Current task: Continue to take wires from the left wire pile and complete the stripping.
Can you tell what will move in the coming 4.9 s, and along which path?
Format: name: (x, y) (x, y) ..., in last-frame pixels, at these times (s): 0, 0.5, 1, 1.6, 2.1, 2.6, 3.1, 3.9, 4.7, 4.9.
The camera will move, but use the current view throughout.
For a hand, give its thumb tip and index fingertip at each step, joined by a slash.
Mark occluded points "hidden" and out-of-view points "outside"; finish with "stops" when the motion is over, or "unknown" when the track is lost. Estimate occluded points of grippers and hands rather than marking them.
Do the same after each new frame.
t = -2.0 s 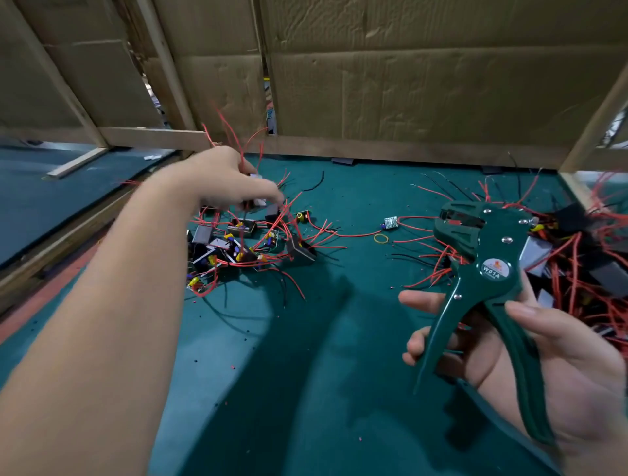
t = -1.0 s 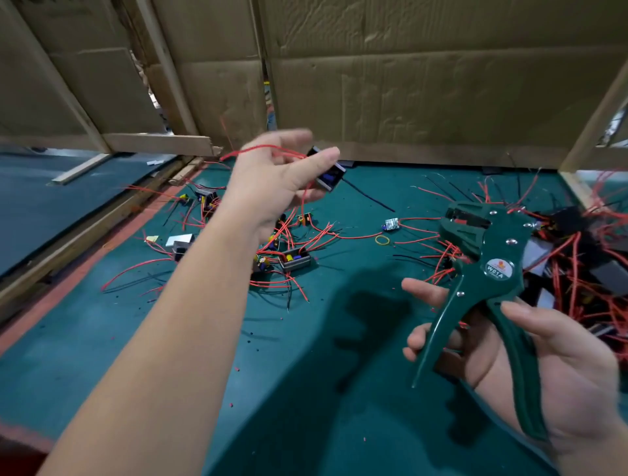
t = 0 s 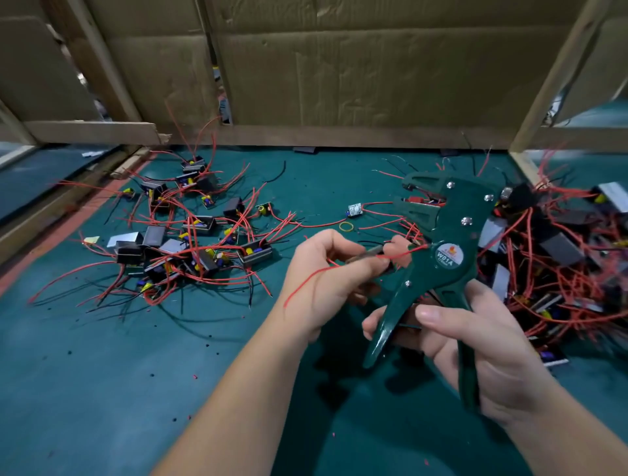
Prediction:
green wire stripper: (444, 266) (474, 250) (459, 254) (442, 261) (493, 241) (497, 240) (407, 287) (412, 294) (430, 274) (400, 293)
small dark module with red and black wires: (363, 258) (395, 272) (391, 275) (383, 299) (343, 291) (297, 278) (300, 283) (292, 288) (301, 273) (302, 276)
left hand: (386, 262)/(359, 256) (204, 206)/(193, 142) (391, 298)/(385, 279) (393, 264)/(380, 272) (368, 251)/(375, 261) (333, 237)/(336, 239) (342, 235)/(349, 240) (339, 238)/(346, 238) (336, 216)/(332, 260) (335, 222)/(330, 267)
right hand: (414, 314)/(388, 253) (446, 283)/(402, 241) (457, 301)/(391, 251) (461, 281)/(377, 253) (504, 272)/(420, 229) (503, 275)/(427, 223) (418, 323)/(351, 307) (403, 331)/(366, 323) (440, 296)/(385, 287) (416, 320)/(354, 323)

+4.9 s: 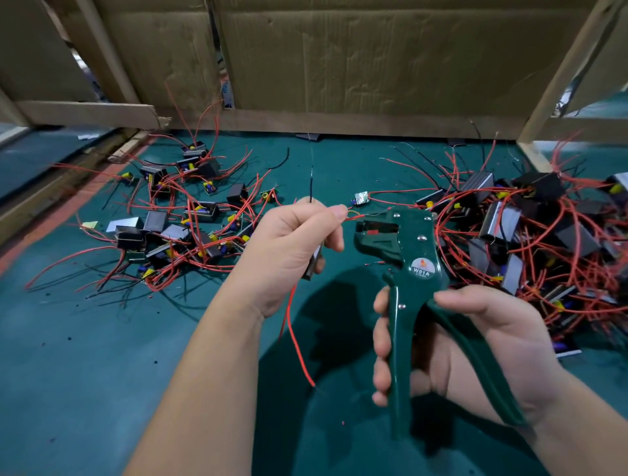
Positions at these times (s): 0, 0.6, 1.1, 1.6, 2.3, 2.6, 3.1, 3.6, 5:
green wire stripper: (418, 279) (430, 288) (441, 267) (485, 238) (456, 257) (459, 260) (471, 252) (437, 266) (447, 262)
small dark module with red and black wires: (312, 262) (315, 269) (331, 261) hidden hidden hidden hidden hidden hidden
small dark module with red and black wires: (253, 239) (253, 239) (253, 239) (272, 236) (300, 232) (314, 246) (337, 245) (329, 258) (308, 231)
left hand: (347, 207)/(342, 253) (353, 221)/(335, 265) (308, 178)/(379, 215) (272, 225)/(258, 173) (318, 194)/(294, 210) (329, 204)/(322, 210) (344, 217)/(366, 219) (360, 217)/(368, 240) (365, 219)/(341, 244)
right hand: (437, 307)/(368, 310) (428, 312)/(385, 321) (442, 274)/(389, 283) (456, 273)/(433, 235) (472, 308)/(404, 274) (434, 297)/(417, 264) (494, 286)/(405, 244) (474, 285)/(376, 275) (457, 264)/(401, 287)

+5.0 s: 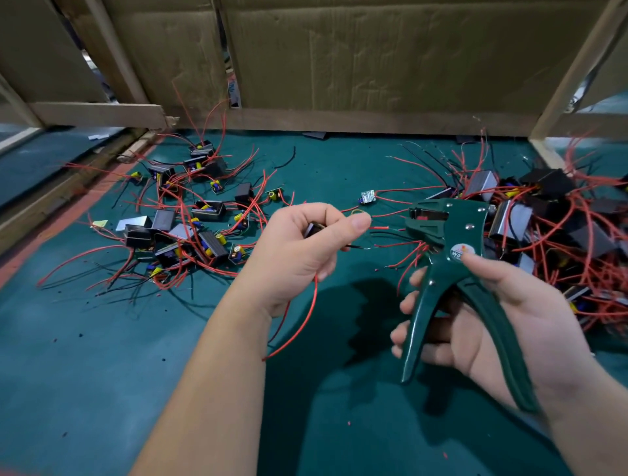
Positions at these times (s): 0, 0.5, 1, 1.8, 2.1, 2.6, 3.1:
green wire stripper: (456, 263) hidden hidden (471, 257) (454, 262) (466, 259) (467, 258)
small dark module with red and black wires: (314, 232) hidden hidden (365, 254) stops
small grey module with red and black wires: (213, 245) (213, 245) (213, 245) (213, 245) (251, 233) (326, 208) (368, 260)

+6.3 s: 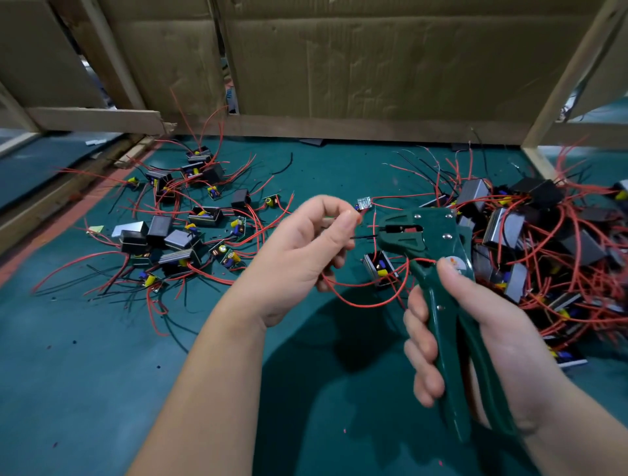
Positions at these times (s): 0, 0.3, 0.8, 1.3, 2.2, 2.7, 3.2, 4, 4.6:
green wire stripper: (447, 276) (458, 266) (436, 285) (428, 293) (435, 287) (484, 270) (471, 273) (472, 270) (466, 272)
small grey module with red and black wires: (324, 257) (321, 243) (323, 258) (311, 249) (385, 249) (421, 250) (411, 257) stops
small grey module with red and black wires: (177, 260) (177, 260) (177, 260) (177, 260) (177, 260) (177, 260) (200, 238) (248, 195) (279, 190)
left hand: (361, 221)/(362, 229) (356, 227)/(364, 241) (370, 258)/(364, 275) (357, 241)/(355, 254) (343, 222)/(353, 235) (388, 259)/(385, 233) (209, 256)/(199, 211) (264, 195)/(249, 182) (282, 190)/(291, 195)
right hand: (473, 265)/(437, 316) (465, 273)/(404, 279) (450, 312)/(376, 302) (442, 326)/(370, 318) (428, 300)/(393, 313) (482, 285)/(418, 268) (436, 275)/(393, 265) (441, 275)/(394, 267) (476, 288)/(408, 273)

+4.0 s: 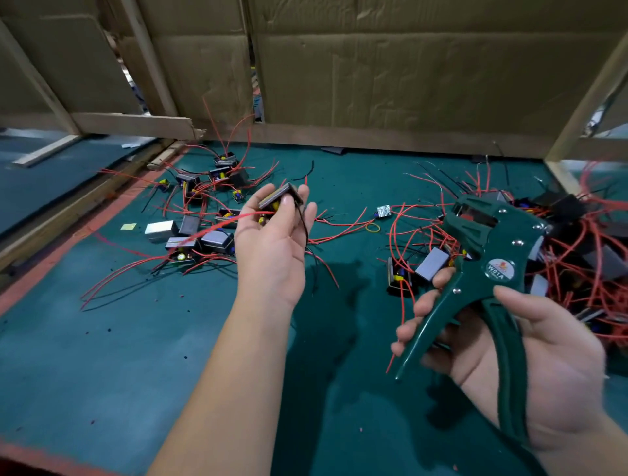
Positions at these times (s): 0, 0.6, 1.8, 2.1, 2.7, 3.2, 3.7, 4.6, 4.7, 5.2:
green wire stripper: (491, 280) (485, 280) (481, 280) stops
small grey module with red and black wires: (279, 199) (309, 196) (310, 199) (324, 206) stops
small grey module with red and black wires: (217, 240) (217, 240) (217, 240) (217, 240) (220, 236) (245, 204) (264, 243) stops
small dark module with red and black wires: (182, 246) (182, 246) (182, 246) (182, 246) (182, 246) (182, 246) (194, 240) (202, 201) (202, 196) (227, 189)
left hand: (290, 200)/(277, 187) (307, 196)/(316, 200) (317, 213)/(301, 188) (286, 236)/(301, 203) (235, 249)/(226, 238) (264, 200)/(249, 188) (201, 261)/(185, 234) (210, 198)/(200, 211) (194, 192)/(197, 209) (215, 190)/(222, 196)
right hand: (460, 283)/(414, 273) (495, 295)/(427, 279) (438, 292)/(389, 286) (446, 308)/(388, 301) (469, 279)/(429, 292) (439, 312)/(381, 303) (505, 276)/(428, 267) (484, 271)/(420, 267) (489, 271)/(421, 269) (501, 291)/(427, 279)

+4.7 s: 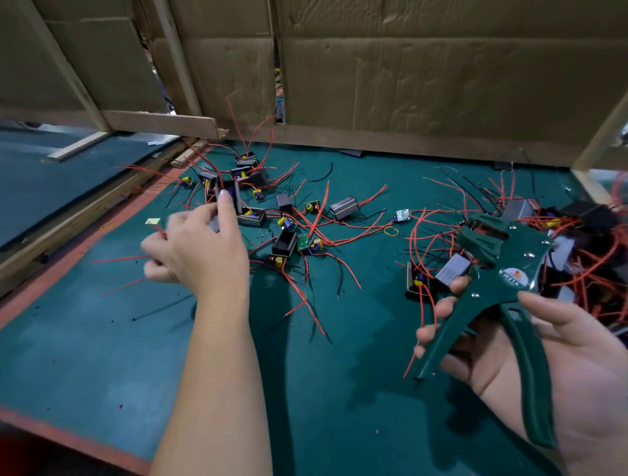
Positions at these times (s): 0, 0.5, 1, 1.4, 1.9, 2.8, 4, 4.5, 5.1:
green wire stripper: (505, 288) (506, 288) (507, 288) (501, 289) (507, 284) (477, 306) (480, 303) (477, 303) (474, 303)
small dark module with red and black wires: (229, 194) (254, 189) (307, 192) (351, 223) (391, 287) (348, 290) (347, 304) (332, 316) (340, 316)
left hand: (219, 190)/(220, 207) (240, 189)/(246, 195) (320, 200)/(328, 208) (346, 204)/(368, 191) (408, 245)/(427, 237) (385, 259)/(383, 285) (405, 270)/(366, 314) (392, 269)/(359, 309) (392, 263)/(369, 299)
right hand: (517, 280)/(445, 275) (529, 301)/(451, 286) (464, 306)/(408, 299) (533, 311)/(447, 286) (534, 304)/(445, 281) (487, 313)/(425, 321) (506, 304)/(436, 329) unknown

